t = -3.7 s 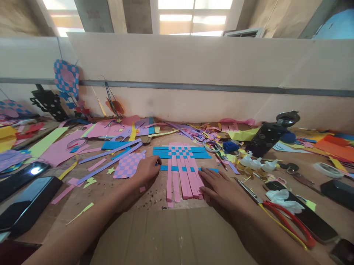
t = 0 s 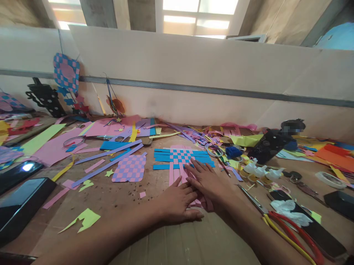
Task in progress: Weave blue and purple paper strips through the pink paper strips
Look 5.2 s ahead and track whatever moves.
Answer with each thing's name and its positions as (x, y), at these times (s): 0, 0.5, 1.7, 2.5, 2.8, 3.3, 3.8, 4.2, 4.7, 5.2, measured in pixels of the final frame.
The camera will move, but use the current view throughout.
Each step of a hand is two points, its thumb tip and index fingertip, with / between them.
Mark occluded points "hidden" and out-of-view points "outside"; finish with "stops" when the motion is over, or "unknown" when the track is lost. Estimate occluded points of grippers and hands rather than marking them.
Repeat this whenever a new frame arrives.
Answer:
blue paper strip: (180, 167) (180, 164) (180, 164) (179, 165) (179, 164) (181, 164) (185, 164) (181, 176) stops
left hand: (206, 220)/(206, 195) (207, 222)/(207, 195) (206, 220)/(205, 191) (207, 223)/(206, 193) (205, 223)/(204, 200) (205, 222)/(207, 193) (205, 218)/(206, 190) (207, 216)/(208, 191) (128, 157)/(129, 152) (117, 160)/(118, 160)
right hand: (188, 179)/(185, 167) (185, 178)/(183, 166) (204, 174)/(200, 165) (192, 175)/(187, 164) (180, 177)/(175, 167) (182, 176)/(178, 164) (198, 170)/(191, 161) (205, 189)/(197, 178) (206, 186)/(200, 181) (208, 187)/(202, 182)

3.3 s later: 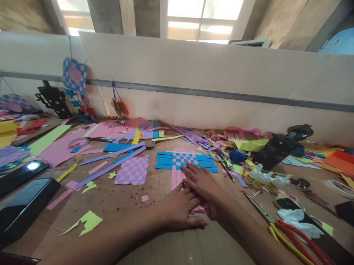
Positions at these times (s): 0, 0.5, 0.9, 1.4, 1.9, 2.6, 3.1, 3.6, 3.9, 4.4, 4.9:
blue paper strip: (185, 168) (191, 169) (186, 182) stops
purple paper strip: (112, 166) (112, 166) (112, 166) (110, 167) (106, 167) (231, 156) (248, 179) (216, 190) (205, 190) (201, 186) (199, 179)
left hand: (209, 229)/(211, 199) (208, 225)/(209, 196) (211, 223)/(212, 197) (131, 159)/(132, 154) (120, 162)/(121, 162) (227, 171)/(222, 166) (200, 196)/(204, 196) (202, 176)/(203, 180) (202, 178)/(203, 185) (191, 180)/(192, 174) (198, 180)/(200, 167)
right hand: (185, 180)/(181, 168) (202, 174)/(194, 165) (208, 194)/(200, 182) (210, 191)/(203, 185) (211, 192)/(205, 187) (229, 177)/(217, 164) (234, 172)/(229, 171) (222, 190)/(221, 195) (210, 188)/(208, 193) (213, 182)/(210, 184) (197, 183)/(192, 171)

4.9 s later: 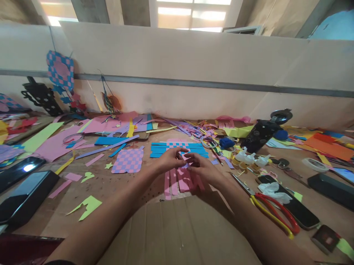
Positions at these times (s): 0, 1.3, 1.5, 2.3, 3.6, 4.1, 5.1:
purple paper strip: (186, 161) (193, 161) (188, 167) (183, 172) (180, 167) (180, 167) (176, 172)
left hand: (188, 164)/(190, 154) (182, 176)/(183, 177) (180, 170)/(181, 169) (175, 174)/(181, 161) (171, 186)/(172, 188) (172, 186)/(174, 186) (173, 161)/(170, 165)
right hand: (187, 167)/(182, 158) (191, 168)/(190, 169) (193, 173)/(190, 178) (186, 167)/(183, 168) (184, 170)/(184, 171) (183, 170)/(184, 172) (182, 175)/(180, 178)

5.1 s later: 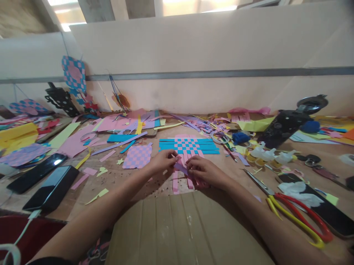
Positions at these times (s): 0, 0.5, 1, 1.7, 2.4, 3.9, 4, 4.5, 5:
purple paper strip: (183, 169) (182, 171) (192, 173) (191, 170) (189, 169) (184, 156) (185, 156) (185, 156) (187, 155)
left hand: (181, 157)/(178, 161) (179, 167)/(182, 160) (168, 163)/(173, 157) (166, 160)/(169, 156) (165, 159)/(167, 155) (157, 152)/(162, 149) (157, 152)/(162, 149) (159, 152)/(161, 150) (170, 157)/(174, 155)
right hand: (190, 171)/(188, 174) (189, 168)/(186, 171) (214, 177)/(211, 174) (218, 174)/(212, 173) (215, 172)/(216, 175) (207, 154)/(204, 154) (207, 153)/(205, 154) (206, 152)/(204, 153) (209, 159)/(204, 160)

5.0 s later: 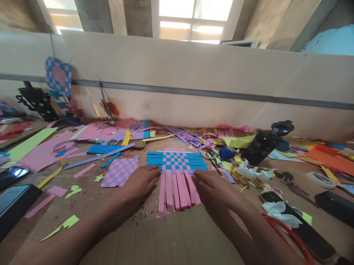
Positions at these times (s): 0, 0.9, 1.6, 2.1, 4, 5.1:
purple paper strip: (177, 172) (166, 179) stops
left hand: (158, 174)/(163, 171) (174, 202)/(181, 190) (181, 227)/(187, 208) (175, 214)/(179, 194) (182, 218)/(182, 188) (105, 159)/(105, 158)
right hand: (199, 177)/(194, 178) (196, 196)/(186, 184) (207, 230)/(196, 204) (196, 195)/(191, 185) (181, 200)/(171, 178) (194, 194)/(185, 179)

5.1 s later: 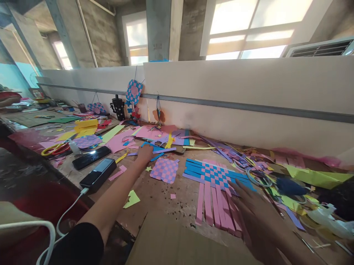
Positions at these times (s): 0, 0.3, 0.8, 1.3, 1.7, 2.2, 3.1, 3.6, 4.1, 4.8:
purple paper strip: (154, 152) (154, 151) (171, 136) (299, 194) (348, 197) (325, 193) (248, 217) (252, 199) (246, 199) (238, 198)
left hand: (153, 152)/(153, 152) (151, 153)/(152, 151) (168, 140)/(167, 141) (266, 203)/(264, 207) (244, 234)/(243, 234) (244, 235)/(241, 235) (241, 194)/(241, 194) (240, 193)/(243, 193) (224, 201)/(227, 199) (218, 189)/(217, 191)
right hand: (236, 214)/(225, 194) (234, 211)/(224, 193) (243, 188)/(234, 176) (289, 183)/(272, 180) (320, 186)/(306, 182) (296, 191)/(292, 183) (254, 219)/(253, 225) (250, 193)/(241, 193) (244, 195)/(237, 197) (245, 202)/(239, 201)

